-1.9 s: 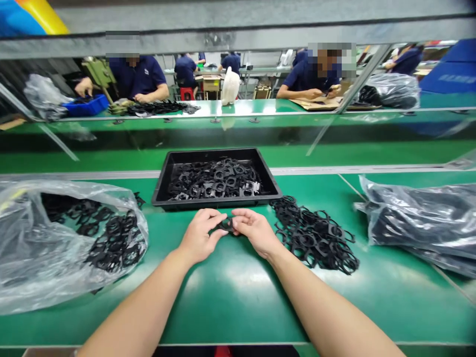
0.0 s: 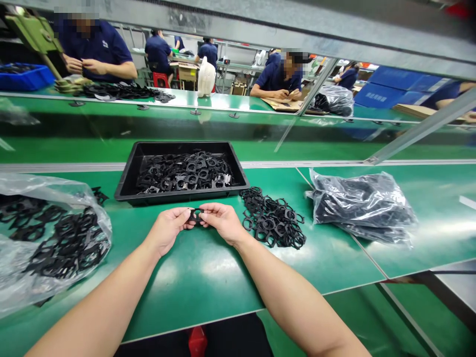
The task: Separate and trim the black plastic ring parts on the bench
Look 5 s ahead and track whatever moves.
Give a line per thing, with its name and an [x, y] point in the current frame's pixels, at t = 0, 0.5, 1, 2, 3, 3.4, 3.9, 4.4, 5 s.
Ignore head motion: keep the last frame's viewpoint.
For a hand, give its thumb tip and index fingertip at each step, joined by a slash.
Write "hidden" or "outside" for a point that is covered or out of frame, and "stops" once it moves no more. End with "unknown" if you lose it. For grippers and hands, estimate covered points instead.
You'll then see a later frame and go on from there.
left hand: [195, 212]/[197, 213] [194, 212]/[196, 214] [194, 212]/[196, 214] [196, 213]/[204, 218] [201, 221]/[207, 216] [194, 213]/[202, 208] [197, 218]/[204, 210] [197, 217]/[206, 218] [199, 220]/[203, 215]
right hand: [200, 216]/[199, 209] [199, 217]/[198, 210] [200, 214]/[199, 208] [204, 212]/[203, 211] [205, 216]/[203, 219] [205, 213]/[206, 209] [205, 214]/[205, 216] [205, 213]/[202, 205] [204, 214]/[202, 210]

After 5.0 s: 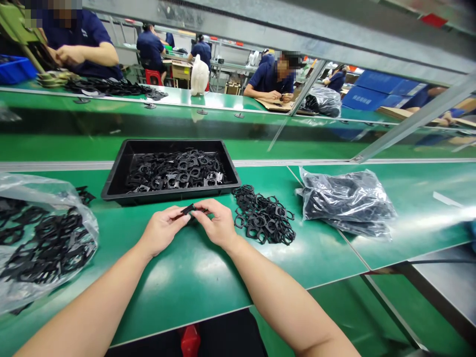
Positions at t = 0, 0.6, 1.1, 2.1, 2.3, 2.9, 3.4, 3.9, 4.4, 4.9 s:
black plastic ring plate: [188, 210] [189, 216] [190, 213] [170, 160] stops
thin black ring gasket: hidden hidden hidden [204, 204] [209, 207] [205, 209] [203, 211] [203, 210] [202, 213] [191, 205]
black plastic ring plate: hidden hidden hidden hidden hidden hidden hidden [50, 223] [25, 212] [186, 206]
left hand: [190, 218]/[194, 213] [185, 212]/[190, 210] [186, 212]/[187, 207] [181, 213]/[183, 209] [179, 215]/[180, 210] [78, 221]/[76, 213] [73, 223]/[76, 215] [55, 232]/[70, 214] [60, 210]/[50, 193] [190, 203]/[187, 198]
right hand: [194, 212]/[193, 208] [194, 207]/[192, 210] [190, 215]/[197, 207] [200, 199]/[202, 195] [206, 208]/[207, 202] [208, 207]/[204, 203] [205, 210]/[202, 208] [206, 209]/[202, 208] [204, 211]/[201, 207] [192, 203]/[193, 201]

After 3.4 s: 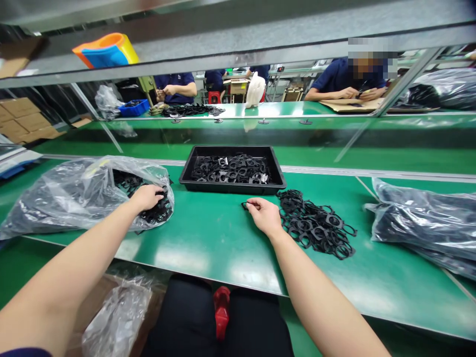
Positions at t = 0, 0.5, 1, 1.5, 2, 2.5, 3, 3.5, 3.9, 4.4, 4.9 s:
thin black ring gasket: [246, 205] [247, 204] [245, 206] [237, 196] [236, 200] stops
black plastic ring plate: hidden [153, 194] [149, 183] [233, 197] stops
left hand: [163, 196]/[164, 192] [155, 199]/[161, 191] [162, 185]/[158, 175] [237, 194]/[234, 192] [241, 207]/[241, 195] [238, 207]/[238, 197] [240, 207]/[241, 200] [238, 202]/[236, 193] [234, 197]/[235, 199] stops
right hand: [248, 204]/[246, 202] [249, 204]/[246, 203] [247, 204]/[245, 201] [238, 194]/[239, 194] [241, 197]/[242, 196] [240, 199]/[241, 197] stops

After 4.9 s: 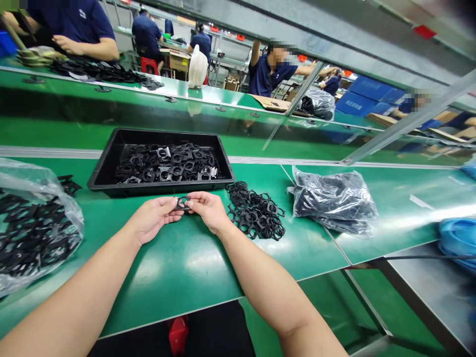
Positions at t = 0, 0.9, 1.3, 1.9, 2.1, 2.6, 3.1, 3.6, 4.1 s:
left hand: [180, 200]/[183, 203] [179, 198]/[181, 199] [179, 198]/[181, 200] [184, 204]/[181, 190] [185, 205]/[184, 193] [183, 200]/[189, 205] [186, 207]/[190, 211] [187, 206]/[189, 201] [188, 209]/[190, 202]

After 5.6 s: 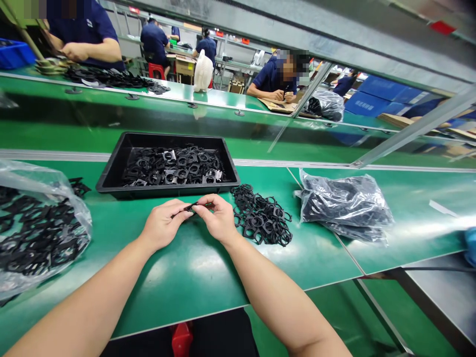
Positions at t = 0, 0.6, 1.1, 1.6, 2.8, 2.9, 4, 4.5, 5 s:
thin black ring gasket: [191, 208] [192, 204] [192, 206] [194, 202] [189, 208] [205, 170] hidden hidden hidden
black plastic ring plate: [190, 208] [192, 204] [192, 206] [193, 202] [189, 208] [205, 170] hidden hidden hidden
left hand: [191, 213]/[195, 213] [191, 209]/[190, 204] [191, 210]/[191, 207] [189, 210]/[191, 208] [185, 204]/[179, 195] [183, 202]/[179, 193] [100, 223]/[104, 213] [79, 242]/[76, 234] [62, 229]/[55, 226]
right hand: [195, 207]/[196, 203] [196, 205]/[193, 206] [197, 206]/[195, 208] [201, 197]/[199, 199] [194, 201]/[199, 203] [207, 170]/[207, 175] [197, 204]/[195, 199] [193, 210]/[193, 204] [191, 213]/[191, 209]

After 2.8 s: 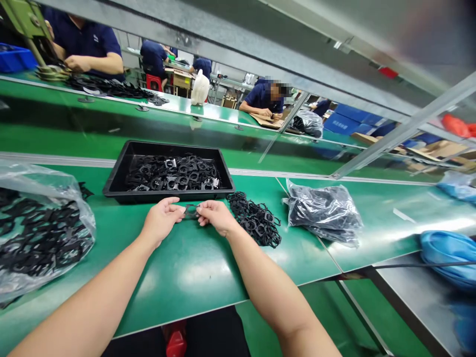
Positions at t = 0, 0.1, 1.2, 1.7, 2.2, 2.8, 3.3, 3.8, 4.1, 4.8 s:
thin black ring gasket: [190, 211] [206, 177] hidden hidden hidden hidden hidden hidden hidden hidden
black plastic ring plate: [190, 211] [206, 177] hidden hidden hidden hidden hidden hidden hidden hidden
thin black ring gasket: hidden hidden [200, 208] [197, 212] [195, 213] [191, 216] [197, 209] [189, 213] [188, 212] [191, 215]
black plastic ring plate: hidden hidden hidden hidden [67, 222] [85, 214] [181, 205] [185, 213] [185, 212] [187, 216]
left hand: [187, 207]/[180, 199] [185, 206]/[180, 198] [108, 223]/[110, 215] [85, 242]/[79, 235] [72, 229]/[62, 227] [91, 216]/[86, 211] [187, 212]/[181, 200] [187, 217]/[187, 202] [185, 217]/[187, 204] [187, 219]/[192, 206]
right hand: [195, 204]/[199, 207] [208, 176]/[207, 181] [198, 207]/[196, 202] [194, 213]/[193, 208] [193, 215]/[192, 212] [193, 214]/[194, 211] [203, 205]/[200, 206] [192, 211]/[193, 207] stops

